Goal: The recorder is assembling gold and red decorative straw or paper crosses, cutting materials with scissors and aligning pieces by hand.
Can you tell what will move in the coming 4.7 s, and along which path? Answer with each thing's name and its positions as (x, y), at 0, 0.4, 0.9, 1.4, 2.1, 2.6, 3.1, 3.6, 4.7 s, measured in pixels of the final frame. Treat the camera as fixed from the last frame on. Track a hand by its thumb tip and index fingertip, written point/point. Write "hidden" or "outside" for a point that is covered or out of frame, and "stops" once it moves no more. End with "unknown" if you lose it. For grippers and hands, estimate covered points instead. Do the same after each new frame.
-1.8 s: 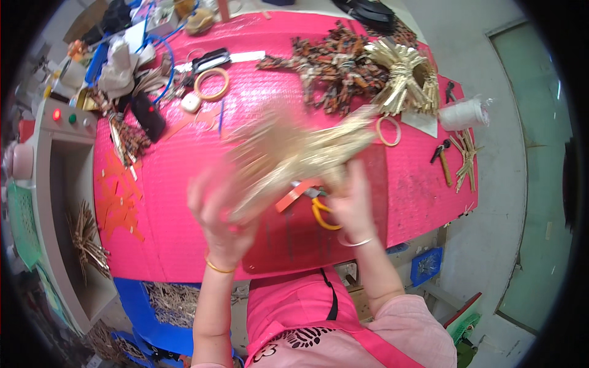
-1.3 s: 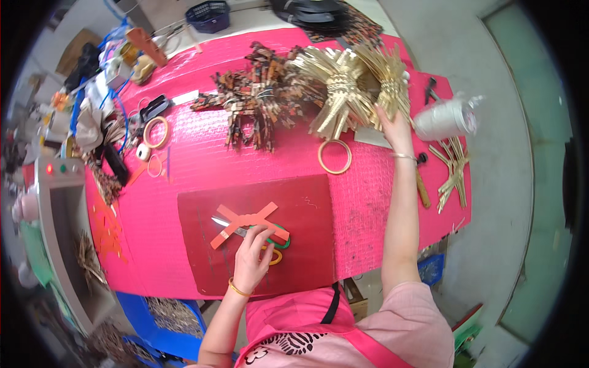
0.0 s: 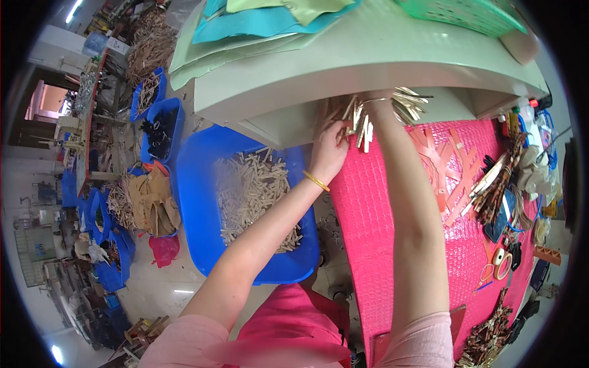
large stack of gold crosses: (368, 106) (363, 111) (380, 115) (390, 153) (397, 245) (369, 264) (366, 275) (360, 273) (370, 279)
left hand: (340, 139)/(345, 125) (334, 112)/(335, 99) (365, 106)/(370, 101) (380, 161)/(394, 151) (390, 254)/(397, 237) (365, 269)/(374, 254) (357, 280)/(369, 267) (361, 277)/(370, 263) (361, 283)/(372, 275)
right hand: (346, 79)/(366, 64) (354, 92)/(369, 79) (367, 82)/(379, 71) (380, 163)/(408, 120) (394, 263)/(413, 241) (434, 272)/(456, 257) (384, 289)/(400, 281) (388, 293)/(401, 286) (368, 286)/(391, 263)

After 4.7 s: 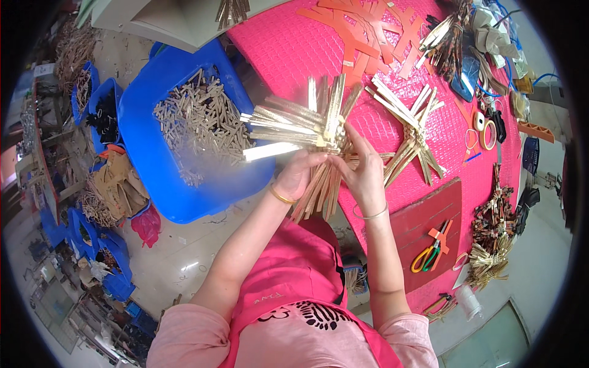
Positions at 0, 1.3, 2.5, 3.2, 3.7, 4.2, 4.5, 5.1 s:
large stack of gold crosses: (329, 144) (416, 131) stops
small gold cross bundle: hidden (338, 153) (406, 145) (426, 141) (422, 169) (393, 195) (389, 205) (376, 209)
single gold cross: hidden hidden (308, 94) outside stops
left hand: (322, 155)/(334, 145) (335, 164)/(341, 151) (301, 92)/(309, 85) (384, 142)/(392, 135) (433, 180)/(435, 146) (391, 194)/(394, 173) (388, 205)/(390, 191) (387, 211)/(395, 199)
right hand: (333, 159)/(350, 123) (347, 157)/(356, 144) (391, 158)/(406, 141) (422, 141)/(435, 138) (408, 180)/(427, 163) (380, 203)/(403, 185) (378, 209)/(414, 188) (374, 220)/(373, 212)

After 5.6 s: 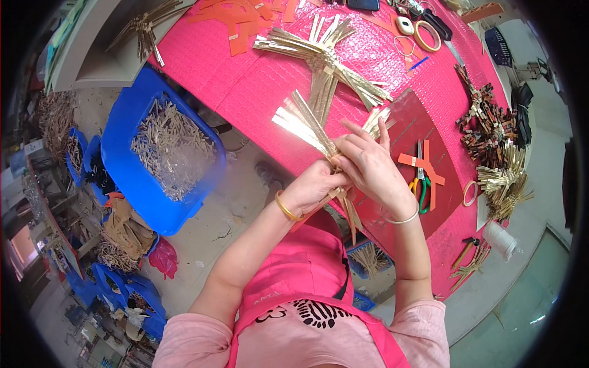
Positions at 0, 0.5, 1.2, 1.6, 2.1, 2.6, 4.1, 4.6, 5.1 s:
orange cross template: (423, 165) (423, 165) (369, 210) (292, 213) (252, 219) (241, 214) (174, 247) (183, 253) (169, 230)
yellow and green scissors: (420, 181) (420, 181) (420, 181) (420, 181) (420, 181) (429, 180) (154, 213) (153, 219) (149, 180)
small gold cross bundle: (338, 166) (352, 197) (347, 198) (290, 209) (250, 217) (240, 211) (176, 240) (187, 246) (170, 226)
left hand: (350, 176)/(355, 171) (358, 198)/(363, 184) (339, 185)/(357, 183) (287, 194)/(300, 194) (247, 207)/(258, 200) (231, 195)/(247, 179) (174, 240)/(187, 228) (187, 256)/(202, 247) (167, 219)/(177, 218)
right hand: (340, 160)/(339, 145) (360, 184)/(354, 171) (380, 211)/(378, 203) (321, 207)/(319, 194) (262, 223)/(266, 215) (424, 194)/(440, 176) (148, 227)/(175, 198) (162, 235)/(168, 212) (153, 191)/(165, 174)

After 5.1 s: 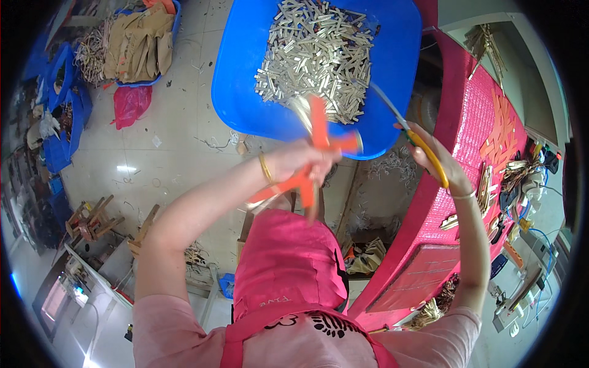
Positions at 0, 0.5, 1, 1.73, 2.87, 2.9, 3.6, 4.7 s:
orange cross template: (311, 161) (296, 127) (287, 131) (327, 187) (324, 191) (323, 191) (404, 212) (453, 267)
yellow and green scissors: (411, 134) (368, 181) (361, 177) (378, 149) (392, 224) (392, 224) (425, 275) (420, 299)
small gold cross bundle: (311, 156) (295, 125) (286, 128) (324, 176) (322, 187) (322, 187) (399, 206) (450, 264)
left hand: (332, 154)/(335, 164) (272, 92)/(284, 76) (261, 101)/(269, 82) (320, 237)/(321, 192) (335, 196)/(335, 194) (334, 195)/(334, 194) (394, 221)/(391, 213) (446, 225)/(449, 225)
right hand: (409, 152)/(398, 135) (385, 196)/(349, 174) (362, 174)/(345, 169) (355, 176)/(355, 137) (396, 247)/(370, 209) (394, 245)/(370, 209) (411, 273)/(424, 271) (468, 201)/(474, 205)

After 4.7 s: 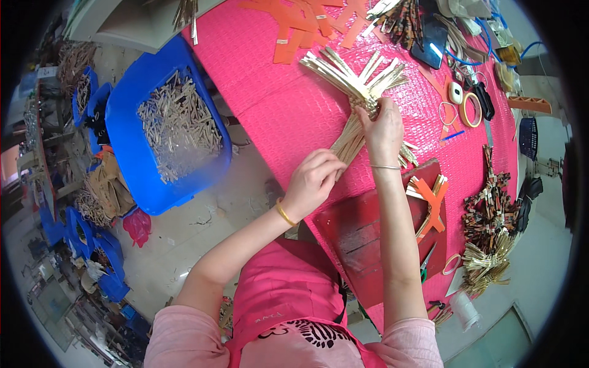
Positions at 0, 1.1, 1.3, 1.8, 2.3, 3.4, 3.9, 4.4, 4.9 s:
orange cross template: (433, 202) (433, 202) (433, 202) (433, 202) (422, 228) (337, 214) (290, 239) (167, 242) (139, 233)
yellow and green scissors: (425, 265) (425, 265) (425, 265) (425, 265) hidden (420, 269) (416, 300) (177, 238) (145, 216)
small gold cross bundle: (370, 103) (346, 144) (336, 158) (326, 190) (359, 204) (335, 207) (293, 232) (173, 236) (143, 229)
left hand: (334, 171)/(340, 166) (343, 133)/(361, 118) (335, 149)/(354, 138) (332, 177)/(344, 173) (366, 193)/(373, 190) (340, 183)/(349, 183) (293, 210)/(309, 206) (172, 231)/(189, 226) (140, 220)/(152, 217)
right hand: (360, 111)/(378, 106) (340, 159)/(358, 144) (332, 173)/(341, 164) (379, 209)/(392, 198) (411, 233)/(428, 219) (411, 267)/(425, 258) (397, 303)/(423, 277) (187, 266)/(209, 217) (150, 226)/(170, 213)

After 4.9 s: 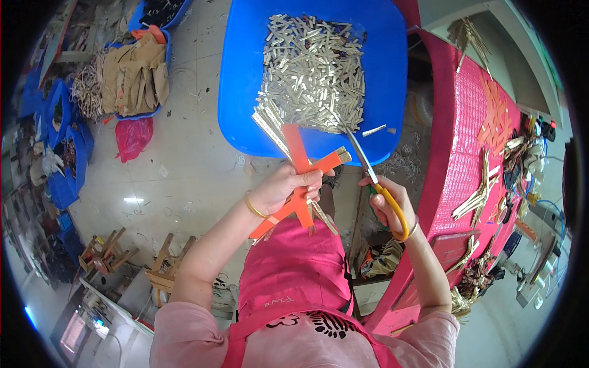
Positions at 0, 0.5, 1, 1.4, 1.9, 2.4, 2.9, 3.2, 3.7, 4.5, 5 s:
orange cross template: (301, 187) (308, 214) (304, 213) (291, 153) (276, 136) (278, 132) (294, 137) (322, 171) (303, 174) (309, 170) (299, 158)
yellow and green scissors: (375, 184) (350, 156) (365, 159) (399, 145) (356, 168) (355, 157) (369, 117) (368, 126) (446, 170) (398, 186) (390, 192)
small gold cross bundle: (301, 182) (312, 207) (308, 208) (293, 153) (278, 133) (279, 130) (298, 133) (324, 165) (299, 168) (305, 165) (293, 152)
left hand: (321, 173)/(331, 176) (328, 217)/(328, 223) (322, 219)/(320, 223) (297, 134)/(308, 140) (249, 110)/(264, 100) (252, 106)/(263, 98) (270, 114)/(288, 104) (323, 185)/(326, 141) (322, 174)/(313, 181) (322, 169)/(317, 171) (312, 158)/(306, 158)
right hand: (373, 199)/(363, 185) (375, 174)/(339, 159) (368, 184)/(362, 162) (408, 165)/(383, 147) (360, 177)/(333, 162) (351, 157)/(340, 156) (337, 139)/(348, 105) (343, 156)/(341, 120) (435, 189)/(415, 152) (391, 205)/(370, 184) (370, 199)/(372, 188)

